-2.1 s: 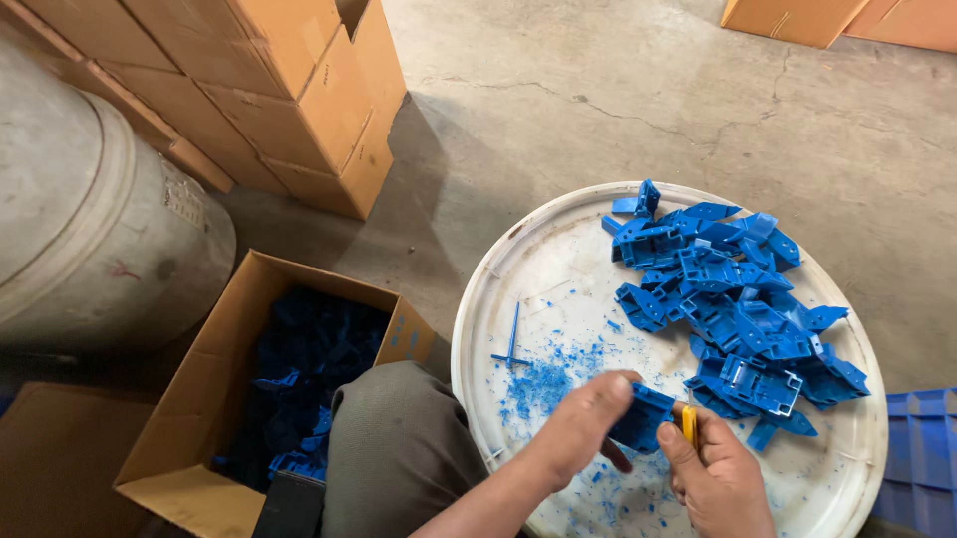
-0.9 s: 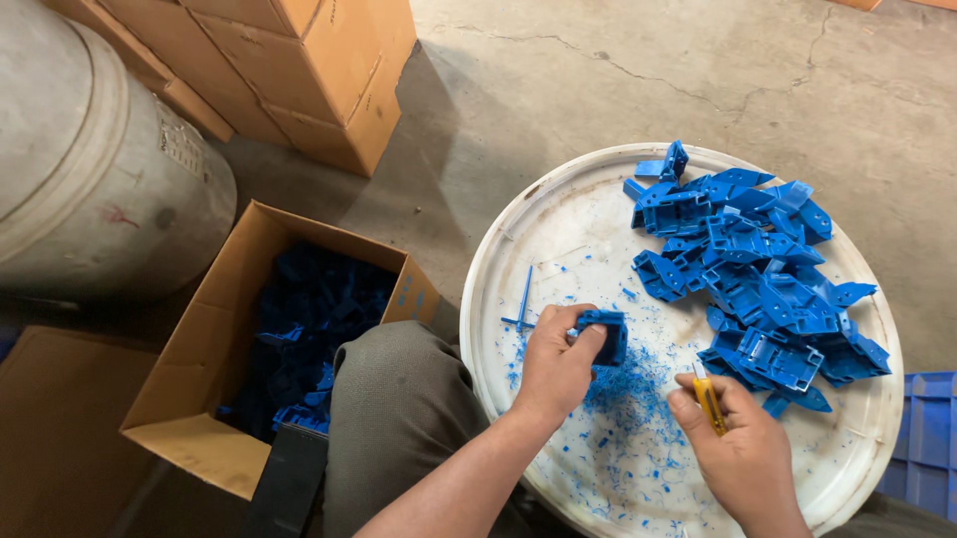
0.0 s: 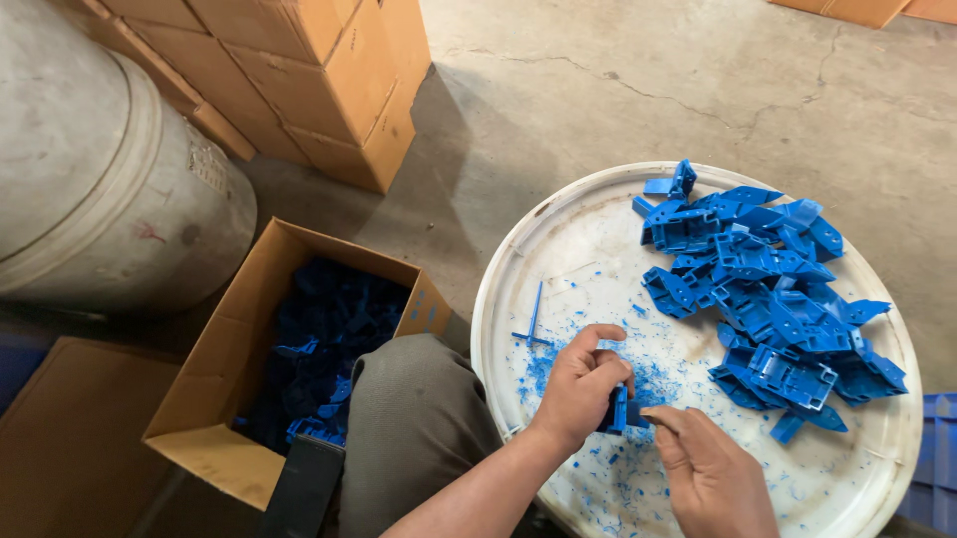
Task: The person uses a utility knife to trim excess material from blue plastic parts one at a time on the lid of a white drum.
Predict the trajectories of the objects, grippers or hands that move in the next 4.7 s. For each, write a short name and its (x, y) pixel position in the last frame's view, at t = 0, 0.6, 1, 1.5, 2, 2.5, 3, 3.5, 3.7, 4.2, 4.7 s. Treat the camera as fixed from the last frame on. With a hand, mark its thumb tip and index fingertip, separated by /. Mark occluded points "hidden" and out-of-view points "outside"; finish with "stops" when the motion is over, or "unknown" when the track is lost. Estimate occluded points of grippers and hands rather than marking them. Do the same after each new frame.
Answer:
blue plastic part: (619, 409) (625, 434) stops
yellow utility knife: (674, 424) (662, 436) (661, 442) (659, 445) (653, 453) (659, 449) (655, 458) (647, 463) (656, 452) (650, 465) (652, 460)
left hand: (624, 362)/(629, 341) (644, 384)/(645, 353) (648, 388)/(651, 361) (650, 391)/(654, 368) (652, 396)/(655, 372) (651, 391)/(654, 368) (653, 398)/(657, 374) (648, 392)/(652, 369) (653, 395)/(655, 372) (649, 397)/(655, 375) (647, 387)/(650, 367)
right hand: (658, 435)/(653, 413) (595, 473)/(642, 430) (597, 474)/(644, 439) (596, 477)/(645, 443) (599, 470)/(649, 449) (596, 472)/(646, 446) (597, 475)/(644, 450) (595, 468)/(647, 462) (597, 474)/(649, 447) (597, 470)/(647, 462) (597, 466)/(652, 463)

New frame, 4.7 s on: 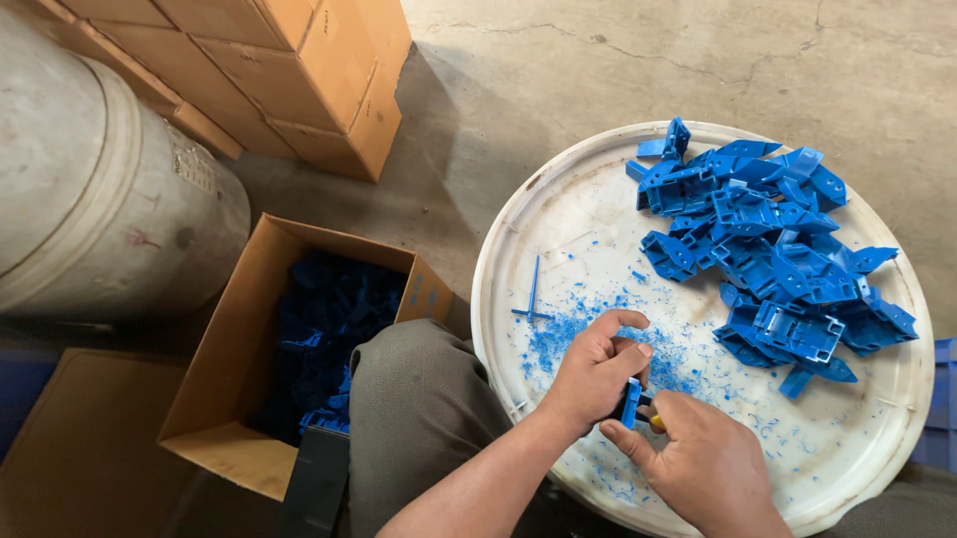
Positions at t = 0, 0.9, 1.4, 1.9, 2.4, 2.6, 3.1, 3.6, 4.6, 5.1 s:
blue plastic part: (630, 402) (628, 387) (641, 388) (639, 389) (646, 388) (644, 388) (646, 388) (636, 377) (656, 371) (642, 383)
yellow utility knife: (656, 421) (666, 415) (692, 388) (683, 389) (673, 403) (670, 400) (669, 410) (683, 407) (684, 411) (673, 418)
left hand: (648, 350)/(651, 329) (637, 340)/(630, 321) (639, 334)/(633, 364) (640, 333)/(633, 365) (649, 337)/(644, 372) (648, 335)/(637, 373) (654, 340)/(639, 378) (626, 320)/(628, 354) (647, 381)/(644, 375) (648, 351)/(636, 357)
right hand: (602, 431)/(657, 424) (623, 412)/(656, 420) (633, 411)/(679, 381) (620, 422)/(678, 392) (615, 419)/(673, 414) (612, 420)/(671, 406) (618, 420)/(663, 409) (638, 403)/(680, 425) (643, 407)/(685, 430) (636, 409)/(666, 424)

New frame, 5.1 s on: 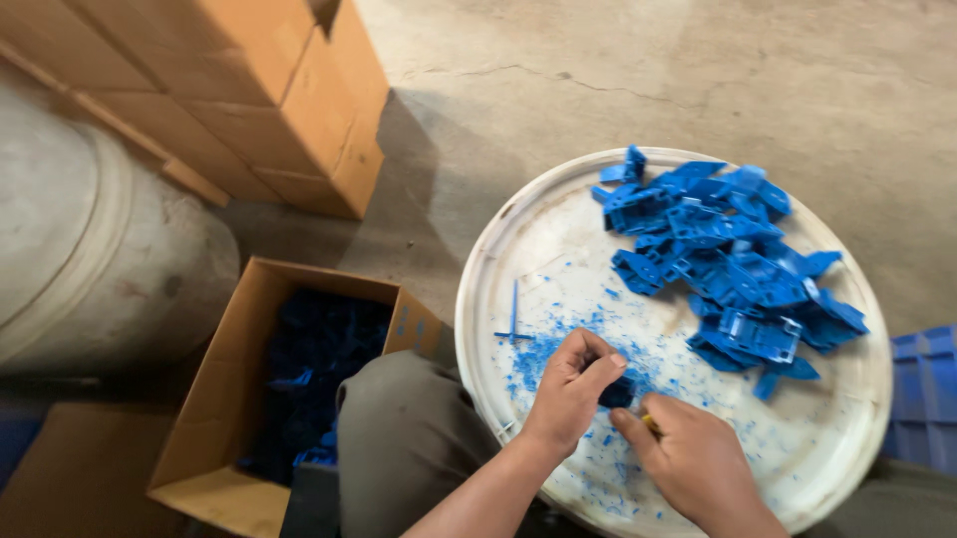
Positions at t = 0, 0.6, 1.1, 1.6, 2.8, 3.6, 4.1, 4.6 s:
blue plastic part: (616, 390) (597, 383) (600, 384) (602, 387) (614, 389) (621, 398) (620, 399) (618, 405)
yellow utility knife: (649, 423) hidden hidden hidden (663, 383) (659, 408) (655, 409) (646, 415)
left hand: (619, 359)/(609, 365) (601, 330)/(583, 365) (608, 335)/(584, 368) (611, 338)/(585, 372) (644, 375)/(629, 369) (627, 355)/(624, 378) stops
right hand: (613, 416)/(643, 429) (625, 404)/(624, 394) (625, 405)/(626, 396) (624, 410)/(625, 401) (667, 403)/(657, 380) (600, 441)/(644, 403) (598, 438)/(645, 409) (588, 449)/(644, 413)

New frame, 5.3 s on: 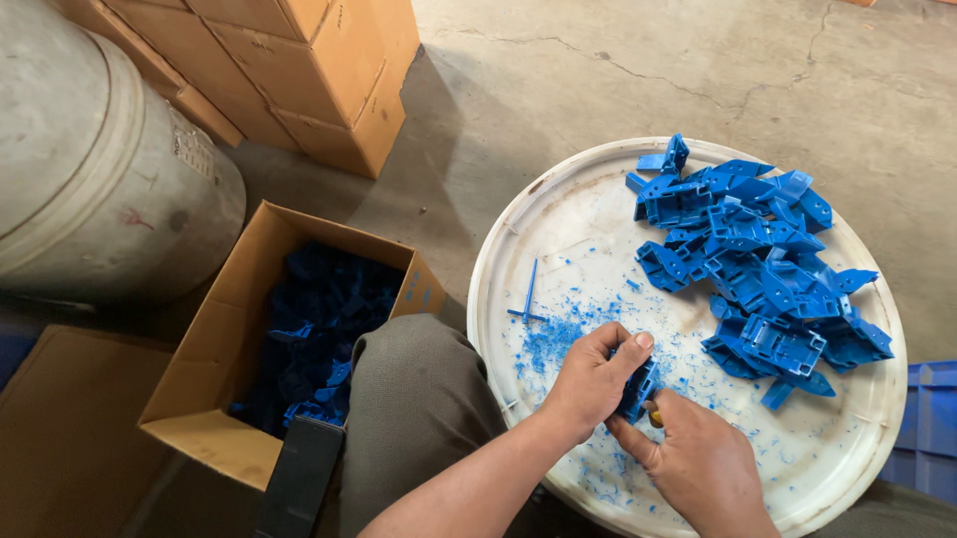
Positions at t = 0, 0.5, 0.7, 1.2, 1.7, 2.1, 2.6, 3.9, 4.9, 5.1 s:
left hand: (646, 339)/(638, 365) (648, 339)/(642, 364) (649, 340)/(641, 365) (648, 340)/(638, 366) (625, 326)/(623, 352) (613, 324)/(623, 341) (606, 322)/(619, 342) (653, 345)/(642, 366) (634, 330)/(627, 356) (636, 331)/(628, 357)
right hand: (607, 425)/(655, 419) (609, 426)/(658, 415) (608, 427)/(659, 422) (606, 427)/(659, 423) (616, 420)/(661, 436) (630, 404)/(664, 429) (630, 402)/(663, 431) (664, 392)/(671, 395) (613, 419)/(653, 403) (620, 422)/(653, 403)

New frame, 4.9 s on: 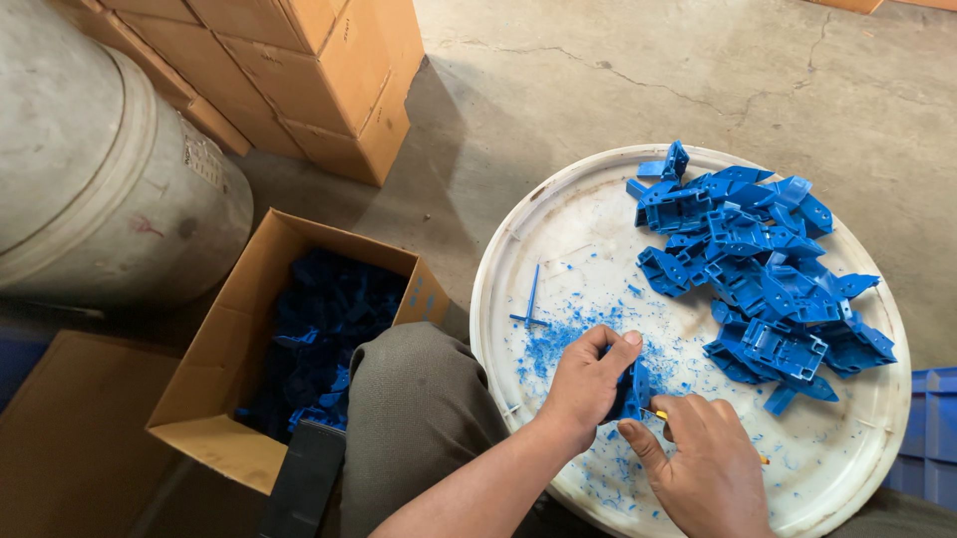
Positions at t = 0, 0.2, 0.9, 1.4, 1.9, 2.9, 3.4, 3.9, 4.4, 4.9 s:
blue plastic part: (632, 390) (633, 391) (635, 392) (638, 377) (637, 384) (636, 389) (638, 380) (647, 402) (642, 406) (641, 410)
yellow utility knife: (662, 414) (662, 414) (650, 447) (691, 414) (671, 414) (663, 437) (673, 423) (686, 416) (677, 410) (676, 411)
left hand: (635, 335)/(628, 361) (636, 336)/(629, 362) (641, 343)/(633, 364) (639, 349)/(641, 341) (609, 323)/(623, 353) (609, 326)/(624, 355) (608, 324)/(635, 347) (648, 353)/(653, 355) (649, 355)/(645, 360) (650, 357)/(640, 365)
right hand: (615, 425)/(655, 408) (622, 427)/(655, 408) (609, 441)/(649, 465) (644, 418)/(668, 409) (620, 424)/(663, 411) (627, 431)/(664, 448) (634, 423)/(655, 427) (657, 415)/(670, 427) (617, 446)/(660, 406) (614, 452)/(659, 407)

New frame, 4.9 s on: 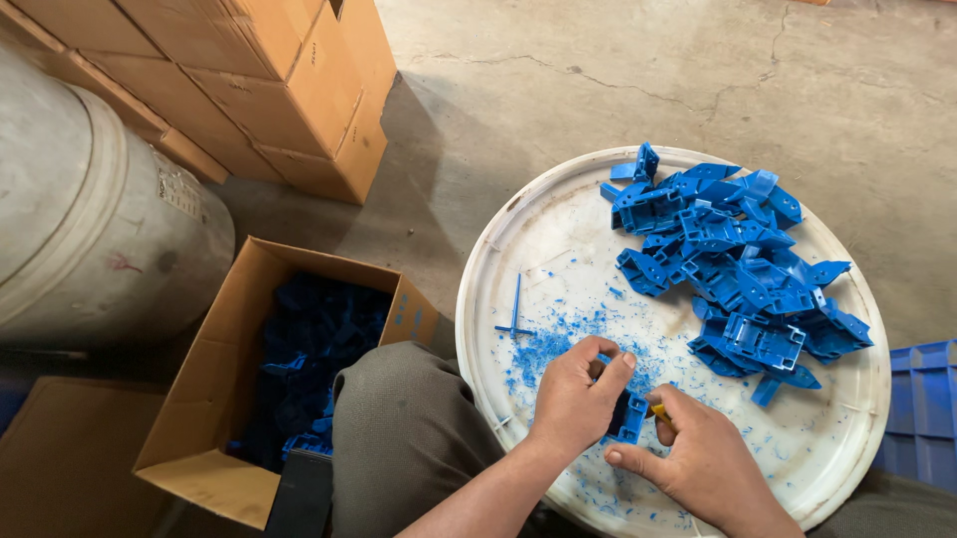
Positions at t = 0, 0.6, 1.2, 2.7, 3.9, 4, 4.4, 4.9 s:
yellow utility knife: (659, 411) (652, 416) (643, 432) (667, 416) (668, 413) (668, 414) (665, 419) (655, 430)
left hand: (629, 359)/(622, 367) (629, 362)/(618, 360) (623, 351)/(610, 354) (621, 358)/(627, 391) (624, 357)/(626, 390) (623, 355)/(627, 390) (624, 360)/(625, 395) (615, 356)/(603, 393)
right hand: (601, 457)/(644, 408) (596, 450)/(654, 432) (601, 434)/(652, 441) (616, 426)/(660, 427) (619, 430)/(660, 424) (612, 427)/(663, 429) (618, 425)/(653, 420) (619, 424)/(654, 451)

